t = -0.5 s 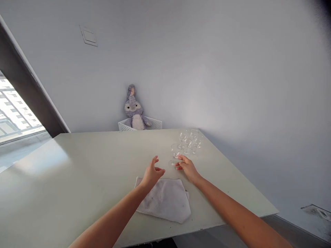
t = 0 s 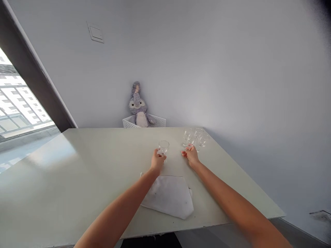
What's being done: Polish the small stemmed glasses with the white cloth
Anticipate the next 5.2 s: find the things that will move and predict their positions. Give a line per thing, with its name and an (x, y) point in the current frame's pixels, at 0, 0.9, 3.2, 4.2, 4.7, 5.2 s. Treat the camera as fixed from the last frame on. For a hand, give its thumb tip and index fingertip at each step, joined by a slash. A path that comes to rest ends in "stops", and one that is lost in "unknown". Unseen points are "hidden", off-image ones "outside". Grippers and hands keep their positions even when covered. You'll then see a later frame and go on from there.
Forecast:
small clear stemmed glass: (163, 149) (108, 143) stops
small clear stemmed glass: (187, 141) (123, 141) stops
small clear stemmed glass: (197, 138) (197, 138) (197, 138) (197, 138) (197, 138) (115, 152)
small clear stemmed glass: (200, 136) (200, 136) (190, 138) (125, 149) stops
small clear stemmed glass: (202, 144) (202, 144) (202, 144) (202, 144) (195, 147) (128, 159)
left hand: (166, 156)/(161, 149) (114, 150)/(111, 147) (100, 155)/(95, 155) unknown
right hand: (185, 152)/(187, 145) (132, 152)/(135, 144) (180, 146)/(183, 140) (183, 160)/(184, 158) (190, 150)/(192, 147) (131, 169)/(131, 165)

